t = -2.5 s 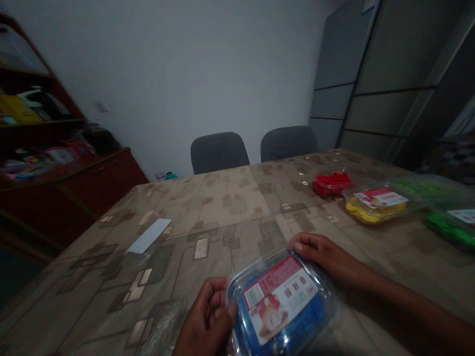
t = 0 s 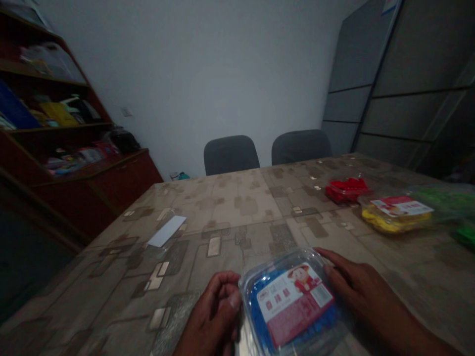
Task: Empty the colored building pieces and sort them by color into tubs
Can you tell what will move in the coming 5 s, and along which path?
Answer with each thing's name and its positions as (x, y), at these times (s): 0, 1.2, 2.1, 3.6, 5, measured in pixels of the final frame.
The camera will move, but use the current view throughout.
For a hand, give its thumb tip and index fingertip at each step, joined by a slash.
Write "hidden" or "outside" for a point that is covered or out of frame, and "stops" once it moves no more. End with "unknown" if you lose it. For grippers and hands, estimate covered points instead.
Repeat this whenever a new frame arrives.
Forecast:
clear lidded tub of blue pieces: (292, 306) (292, 299) (290, 298) (296, 304) (303, 322)
left hand: (241, 287)/(238, 283) (250, 275)/(249, 275) (249, 274)/(248, 277) (249, 284)/(247, 268) (249, 293)/(248, 299)
right hand: (319, 267)/(307, 256) (322, 260)/(300, 256) (306, 246)/(297, 260) (301, 244)/(308, 263) (307, 258)/(299, 275)

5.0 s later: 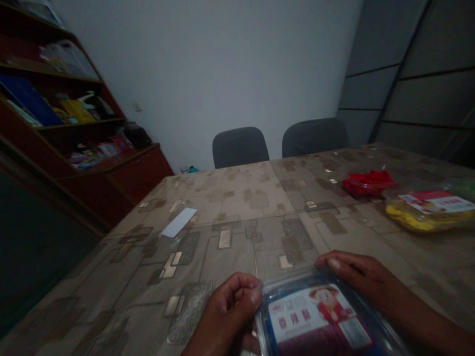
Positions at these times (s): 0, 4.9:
right hand: (325, 256)/(315, 272) (358, 283)/(329, 273)

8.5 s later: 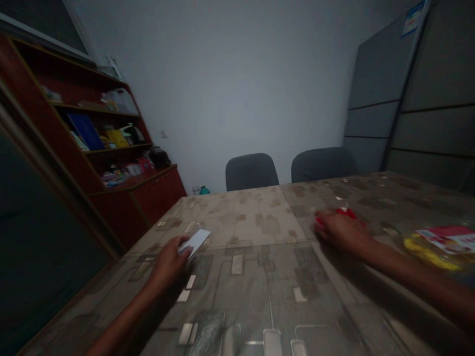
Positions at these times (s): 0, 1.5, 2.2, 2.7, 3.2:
clear tub of red pieces: (335, 223) (311, 330) (322, 341) (317, 339) (316, 342)
clear plastic lid with label: (194, 243) (256, 272) (307, 301) (314, 322) (312, 322)
left hand: (194, 245)/(192, 240) (230, 245)/(231, 236) (296, 347)/(314, 322) unknown
right hand: (322, 226)/(321, 224) (351, 273)/(332, 262) (356, 289)/(340, 287) (363, 303)/(352, 309) (362, 291)/(348, 299)

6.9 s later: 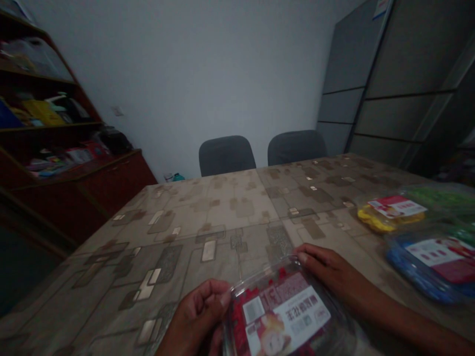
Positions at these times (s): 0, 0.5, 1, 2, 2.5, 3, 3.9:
clear tub of red pieces: (284, 322) (286, 328) (287, 329) (286, 325) (290, 329) (291, 328) (294, 335)
clear plastic lid with label: (285, 315) (287, 321) (289, 323) (288, 319) (294, 326) (294, 320) (298, 331)
left hand: (235, 289)/(235, 301) (235, 298)/(235, 303) (228, 314)/(230, 318) (233, 298)/(239, 301) (235, 312)/(238, 293) outside/(233, 289) unknown
right hand: (295, 252)/(295, 270) (295, 258)/(297, 272) (290, 261)/(288, 269) (287, 254)/(292, 279) (290, 258)/(293, 278) (290, 258)/(296, 281) (290, 265)/(294, 285)

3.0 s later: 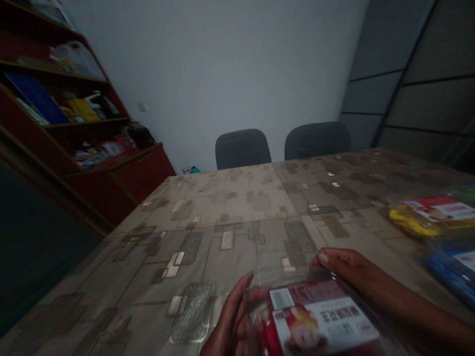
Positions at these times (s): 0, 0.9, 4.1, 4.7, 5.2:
clear tub of red pieces: (315, 322) (317, 329) (316, 340) (320, 344) (312, 318)
clear plastic lid with label: (318, 315) (322, 326) (320, 341) (323, 346) (312, 312)
right hand: (314, 254)/(317, 277) (314, 261)/(316, 282) (333, 277)/(348, 306) (346, 280)/(358, 313) (330, 246)/(336, 271)

